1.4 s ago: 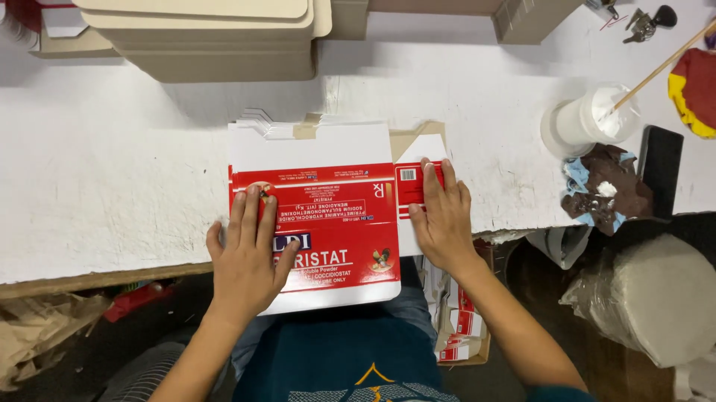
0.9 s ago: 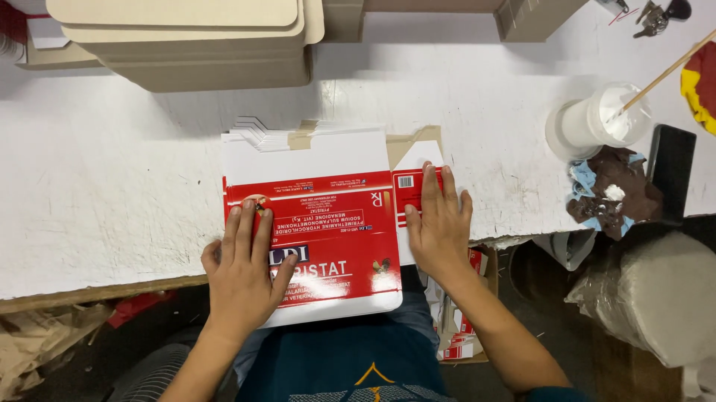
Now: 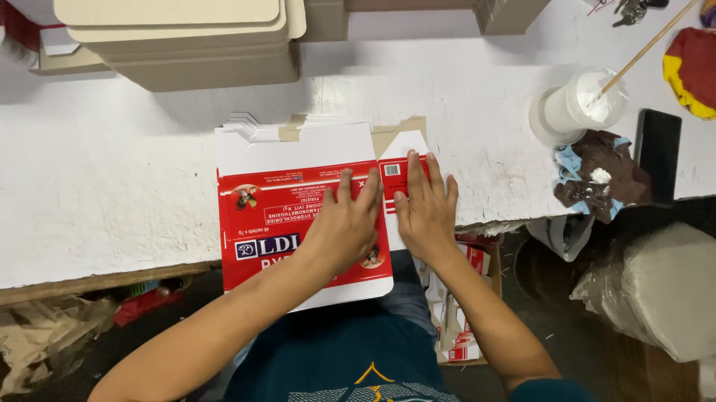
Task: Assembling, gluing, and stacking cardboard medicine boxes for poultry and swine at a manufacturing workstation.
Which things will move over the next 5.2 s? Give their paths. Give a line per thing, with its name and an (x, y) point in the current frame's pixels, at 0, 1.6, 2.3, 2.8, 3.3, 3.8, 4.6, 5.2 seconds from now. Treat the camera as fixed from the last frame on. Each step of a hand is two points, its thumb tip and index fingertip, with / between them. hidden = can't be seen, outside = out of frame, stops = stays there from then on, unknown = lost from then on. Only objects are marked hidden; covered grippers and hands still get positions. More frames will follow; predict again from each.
red and white Pyristat carton blank: (173, 11) (173, 11) outside outside (327, 234) (325, 221) (325, 210) (324, 213)
left hand: (369, 225)/(374, 180) (374, 175)/(362, 149) outside outside (267, 222)/(244, 173) (294, 248)/(264, 203) (321, 310)/(302, 234) (323, 306)/(300, 237)
right hand: (398, 196)/(415, 155) (403, 198)/(417, 164) (403, 199)/(422, 160) (408, 208)/(424, 157) (422, 217)/(436, 157) (407, 236)/(424, 158) (551, 121)/(585, 95) (577, 122)/(592, 105)

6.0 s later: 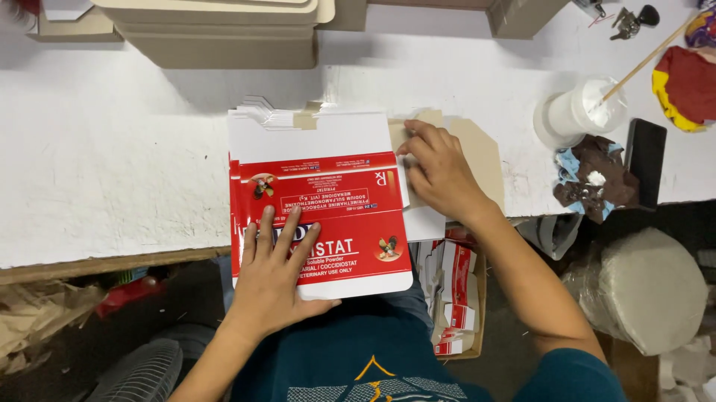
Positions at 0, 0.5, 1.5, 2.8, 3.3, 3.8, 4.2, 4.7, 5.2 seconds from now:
red and white Pyristat carton blank: outside outside outside hidden outside (334, 192) (332, 210) stops
left hand: (338, 299)/(313, 228) (338, 301)/(314, 229) (297, 233)/(271, 186) unknown
right hand: (415, 168)/(406, 156) (414, 174)/(407, 168) (414, 192)/(429, 148) (412, 193)/(429, 152) (420, 200)/(437, 150) (413, 201)/(472, 152) (419, 219)/(442, 152) (420, 213)/(440, 150) (420, 188)/(401, 174)

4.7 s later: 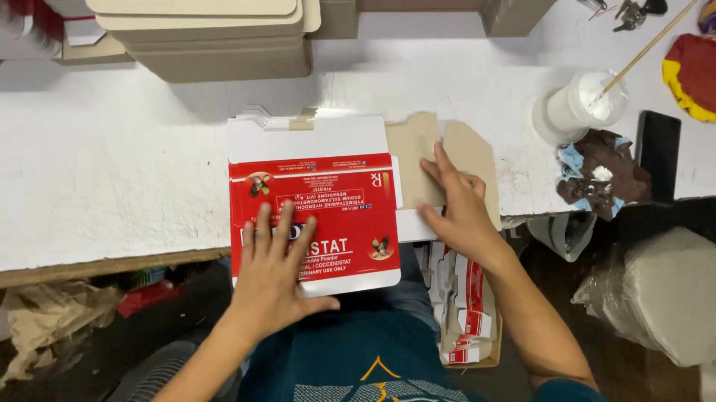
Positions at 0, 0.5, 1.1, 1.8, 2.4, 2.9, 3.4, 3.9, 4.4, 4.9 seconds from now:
red and white Pyristat carton blank: (196, 8) (196, 8) (196, 8) (196, 8) (196, 8) outside outside (328, 182) (327, 212) (329, 211)
left hand: (334, 292)/(308, 215) (333, 303)/(313, 232) (333, 302)/(311, 231) (295, 232)/(270, 187) (252, 134)/(229, 100) unknown
right hand: (423, 207)/(440, 143) (423, 182)/(404, 168) (443, 224)/(420, 206) (417, 190)/(428, 145) (406, 192)/(424, 147) (409, 192)/(427, 147) (412, 193)/(431, 148) (414, 200)/(473, 154) (416, 217)/(436, 151) (419, 220)/(440, 153)

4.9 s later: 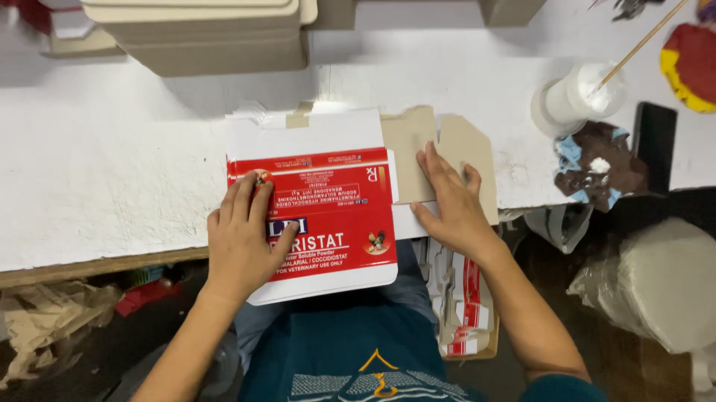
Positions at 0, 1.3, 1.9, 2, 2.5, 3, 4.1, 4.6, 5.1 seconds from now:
red and white Pyristat carton blank: (190, 4) (190, 4) (190, 4) (190, 4) (190, 4) (190, 4) hidden outside (330, 204)
left hand: (291, 228)/(265, 183) (333, 293)/(310, 225) (332, 290)/(309, 224) (336, 296)/(307, 224) (290, 218)/(260, 177) (304, 227)/(261, 175) unknown
right hand: (414, 209)/(433, 143) (417, 174)/(394, 153) (427, 221)/(404, 202) (451, 209)/(430, 183) (438, 183)/(435, 130) (407, 182)/(422, 140) (403, 189)/(423, 142) (415, 194)/(425, 142) (419, 193)/(441, 130)

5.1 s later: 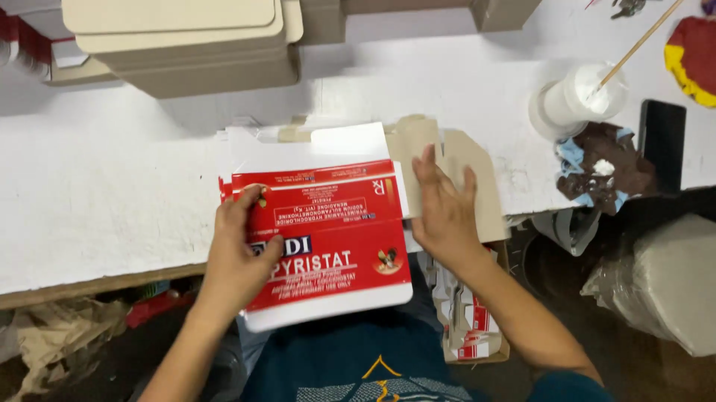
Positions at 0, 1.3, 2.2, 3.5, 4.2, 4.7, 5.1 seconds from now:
red and white Pyristat carton blank: (327, 227) (328, 211) stops
left hand: (278, 236)/(253, 183) (329, 306)/(305, 229) (331, 317)/(308, 234) (332, 314)/(304, 240) (294, 247)/(264, 203) (291, 242)/(265, 201) (285, 234)/(260, 192)
right hand: (420, 206)/(439, 144) (555, 107)/(592, 82) (557, 118)/(587, 88) (410, 177)/(400, 167) (503, 191)/(503, 133) (407, 194)/(420, 152) (406, 194)/(418, 151)

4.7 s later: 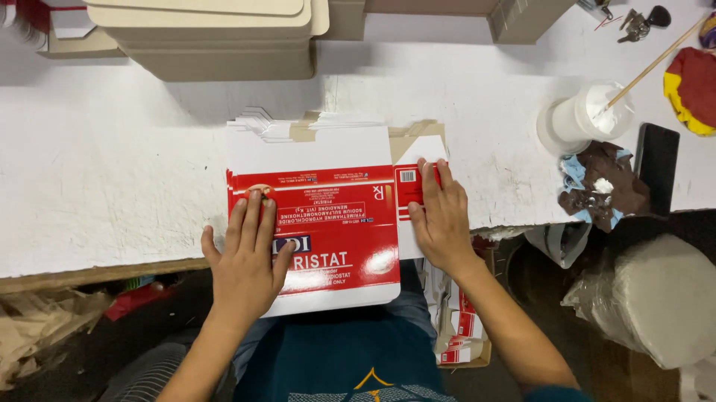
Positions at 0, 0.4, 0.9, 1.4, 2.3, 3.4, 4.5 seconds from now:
red and white Pyristat carton blank: (199, 7) (199, 7) outside (289, 48) (336, 224) (329, 226) (330, 228)
left hand: (291, 245)/(267, 203) (287, 238)/(263, 194) outside unknown
right hand: (412, 204)/(428, 163) (410, 204)/(426, 162) (408, 211)/(428, 168) (409, 214)/(431, 169) (419, 227)/(445, 153) (434, 222)/(437, 168) (453, 241)/(432, 221)

